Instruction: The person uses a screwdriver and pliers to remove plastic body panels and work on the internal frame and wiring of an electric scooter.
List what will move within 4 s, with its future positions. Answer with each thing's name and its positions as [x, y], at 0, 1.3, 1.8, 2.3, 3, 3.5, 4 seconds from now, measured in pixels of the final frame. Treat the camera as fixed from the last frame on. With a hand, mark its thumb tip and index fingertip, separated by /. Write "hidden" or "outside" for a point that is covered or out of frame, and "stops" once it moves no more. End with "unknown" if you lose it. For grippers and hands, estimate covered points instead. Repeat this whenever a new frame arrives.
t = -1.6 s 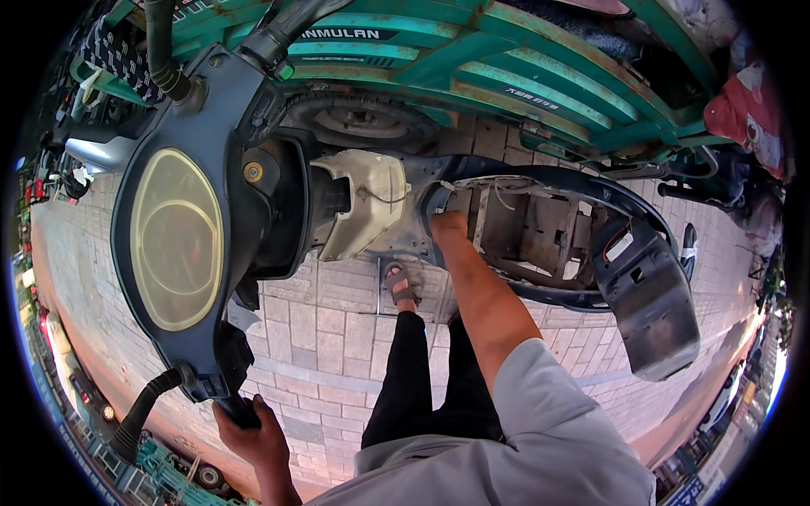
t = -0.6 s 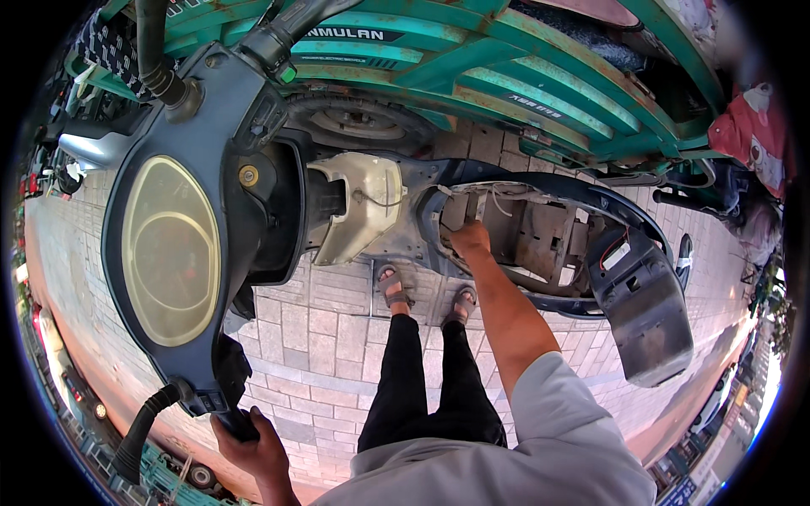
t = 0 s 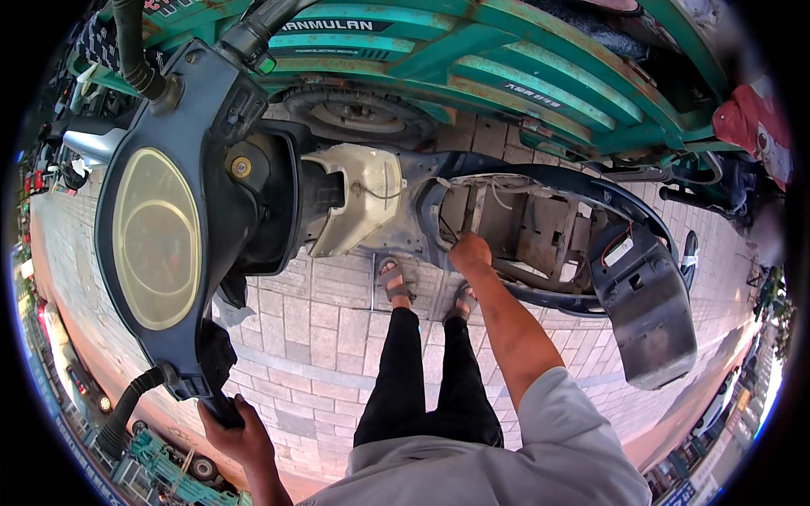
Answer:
long screwdriver with teal handle: [452, 235] hidden [425, 257] [417, 236] [441, 246] [462, 234] hidden
dark blue electric scooter: [408, 207] [404, 198] [399, 202] [405, 205] [391, 203] [403, 204] [400, 202]
left hand: [236, 398]/[205, 393] [232, 408]/[205, 401] [236, 408]/[211, 405] [232, 408]/[199, 406] [237, 403]/[222, 408] [233, 405]/[216, 406] [235, 413]/[200, 409]
right hand: [458, 249]/[460, 239] [417, 215]/[421, 219] [428, 258]/[435, 249] [428, 225]/[428, 227] [435, 255]/[439, 241] [467, 246]/[467, 234] [431, 248]/[432, 247]

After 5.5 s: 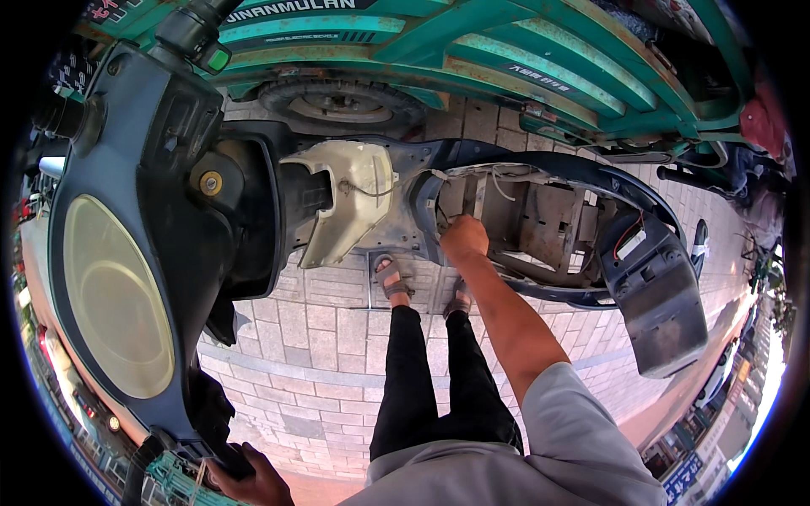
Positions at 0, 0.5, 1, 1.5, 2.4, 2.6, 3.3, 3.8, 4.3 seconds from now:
long screwdriver with teal handle: [447, 223] [467, 223] [473, 221] [479, 219] [474, 217] [439, 227] [481, 316] [530, 347] [539, 367]
dark blue electric scooter: [402, 205] [401, 207] [391, 198] [396, 197] [418, 200] [418, 205] [435, 220] [426, 254] [417, 283]
left hand: [242, 441]/[230, 447] [245, 440]/[230, 448] [241, 440]/[237, 456] [237, 441]/[231, 451] [224, 438]/[197, 432] [213, 432]/[190, 424] [228, 418]/[209, 413] [239, 407]/[221, 409] [242, 404]/[218, 405]
right hand: [452, 233]/[459, 226] [471, 231]/[473, 219] [426, 236]/[426, 236] [478, 222]/[486, 206] [458, 234]/[461, 229] [429, 245]/[434, 242] [493, 339]/[499, 325] [530, 370]/[536, 364] [532, 388]/[540, 382]

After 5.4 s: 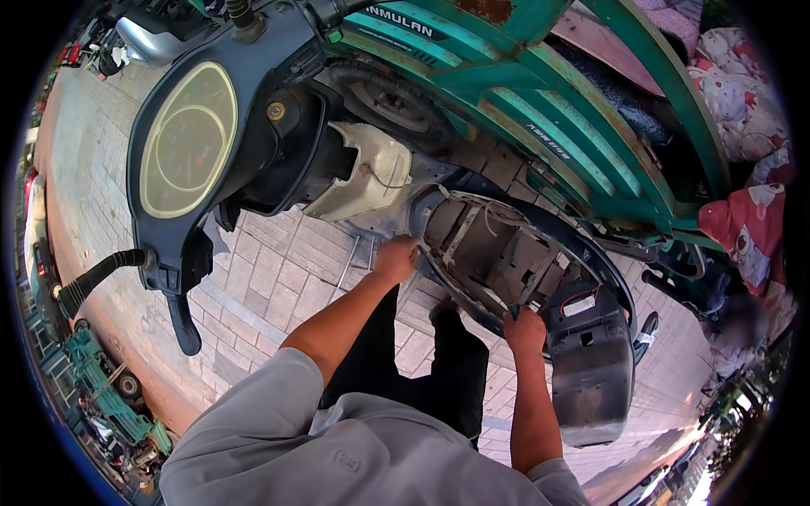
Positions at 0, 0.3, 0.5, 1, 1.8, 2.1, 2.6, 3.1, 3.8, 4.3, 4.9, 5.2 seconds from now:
long screwdriver with teal handle: [516, 304] [492, 275] hidden hidden hidden hidden hidden hidden hidden hidden hidden hidden
dusty brown battery cover sheet: [444, 224] [444, 224] [444, 224] [444, 224] [444, 224] [444, 224] [444, 224] [446, 230] [447, 237] [446, 241] [440, 230] [440, 230]
left hand: [416, 252]/[418, 243] [426, 249]/[429, 242] [433, 249]/[435, 245] [437, 250]/[435, 251] [442, 250]/[439, 252] [446, 250]/[443, 254] [443, 254]/[442, 255] [450, 250]/[448, 252] [445, 256]/[445, 257] [448, 250]/[447, 253] [447, 255]/[448, 255] [441, 256]/[446, 253]
right hand: [506, 313]/[519, 312] [484, 275]/[496, 273] [475, 277]/[491, 269] [492, 269]/[494, 264] [465, 245]/[467, 240] [480, 245]/[482, 242] [456, 243]/[454, 250] [442, 220]/[448, 222] [449, 225]/[446, 228] [455, 219]/[455, 222] [441, 230]/[448, 230] [444, 228]/[450, 223]

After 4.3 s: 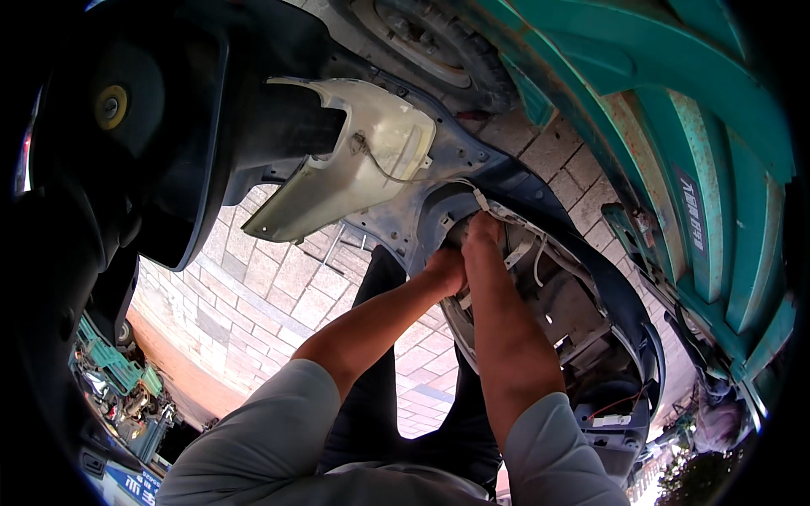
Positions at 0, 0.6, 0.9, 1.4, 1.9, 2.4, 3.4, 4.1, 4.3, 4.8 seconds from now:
long screwdriver with teal handle: hidden hidden hidden hidden hidden hidden hidden [522, 332] [509, 369] [435, 243]
dusty brown battery cover sheet: [462, 234] [459, 232] [458, 232] [456, 234] [459, 236] [464, 237] [499, 252] [506, 257] stops
right hand: [478, 207]/[477, 209] [459, 230]/[468, 230] [464, 228]/[472, 221] [465, 225]/[467, 226] [470, 216]/[469, 223] [475, 224]/[475, 228] [528, 280]/[530, 273] [514, 349]/[523, 339] [506, 417]/[512, 407] [507, 269]/[508, 266]

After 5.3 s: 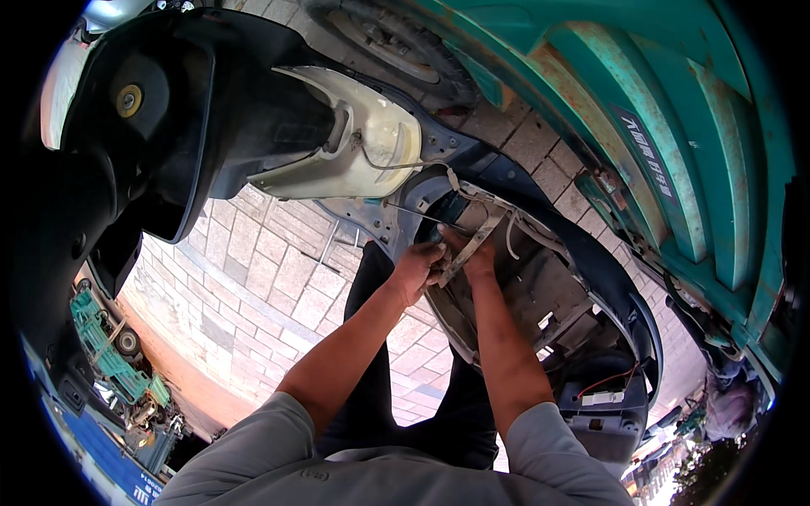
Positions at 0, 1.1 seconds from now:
left hand: [442, 245]/[446, 257] [473, 272]/[479, 276]
right hand: [445, 227]/[462, 214] [461, 242]/[479, 228]

